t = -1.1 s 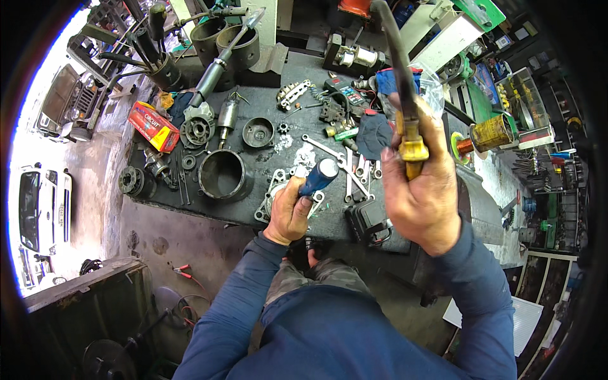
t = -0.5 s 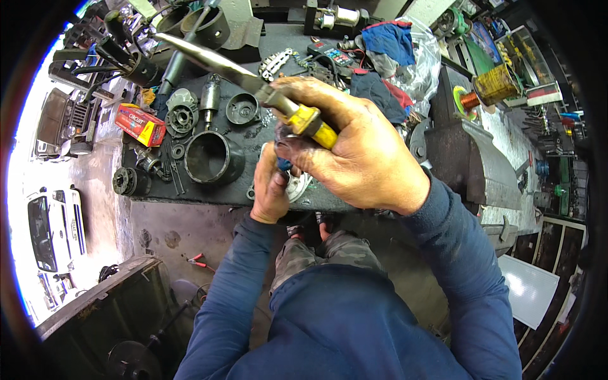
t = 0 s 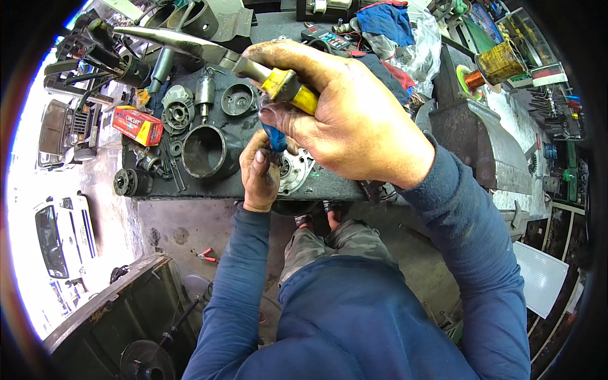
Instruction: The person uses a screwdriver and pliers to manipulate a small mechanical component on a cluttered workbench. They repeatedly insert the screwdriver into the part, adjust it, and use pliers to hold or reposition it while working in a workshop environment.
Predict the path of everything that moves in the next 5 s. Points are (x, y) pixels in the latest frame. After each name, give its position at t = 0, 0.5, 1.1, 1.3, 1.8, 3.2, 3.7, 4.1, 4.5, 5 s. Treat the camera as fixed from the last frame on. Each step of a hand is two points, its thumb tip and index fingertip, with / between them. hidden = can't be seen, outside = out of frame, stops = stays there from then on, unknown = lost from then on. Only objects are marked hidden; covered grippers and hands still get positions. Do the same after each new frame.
yellow-handled long-nose pliers: (242, 66) (290, 34) (286, 47) (293, 38) (276, 44) (319, 59) (415, 81) (494, 162) (512, 167) (507, 214)
blue-handled screwdriver: (276, 139) (287, 122) (291, 127) (290, 121) (286, 123) (300, 131) (292, 123) (385, 221) (373, 199) (285, 90)
black LED work light with folding panel: (376, 190) (376, 190) (376, 190) (376, 190) (376, 190) (376, 190) (376, 190) (375, 168) (367, 156) (369, 168)
left hand: (254, 152)/(279, 124) (245, 156)/(272, 114) (263, 147)/(291, 126) (264, 146)/(292, 125) (273, 144)/(293, 124) (270, 147)/(302, 118) (307, 150)/(306, 121) (361, 223)/(386, 193) (352, 209)/(366, 169) (281, 114)/(306, 98)
right hand: (268, 112)/(251, 64) (286, 83)/(279, 28) (288, 90)/(285, 44) (287, 84)/(288, 39) (279, 89)/(276, 43) (304, 100)/(308, 51) (384, 127)/(395, 66) (468, 196)/(466, 139) (488, 197)/(494, 147) (459, 240)/(490, 187)

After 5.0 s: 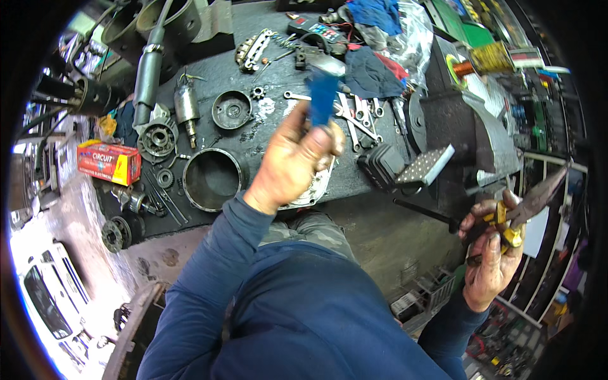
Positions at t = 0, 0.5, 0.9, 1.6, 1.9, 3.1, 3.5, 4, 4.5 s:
yellow-handled long-nose pliers: (521, 214) (497, 232) (486, 239) (484, 229) (433, 169) (466, 151) (398, 140) (417, 154) (422, 157)
blue-handled screwdriver: (321, 104) (328, 116) (335, 128) (337, 137) (334, 137) (337, 158) (323, 154) (368, 173) (372, 174)
left hand: (330, 136)/(340, 111) (313, 125)/(337, 127) (321, 131)/(341, 137) (322, 151)/(343, 144) (322, 157)/(340, 146) (324, 176)/(335, 164) (314, 178)/(328, 161) (296, 155)/(311, 112) (297, 190)/(304, 171)
right hand: (496, 237)/(504, 189) (470, 248)/(489, 207) (461, 253)/(486, 218) (452, 243)/(483, 209) (440, 211)/(459, 159) (430, 193)/(444, 137) (398, 191)/(427, 141) (366, 184)/(397, 135) (373, 185)/(408, 138)

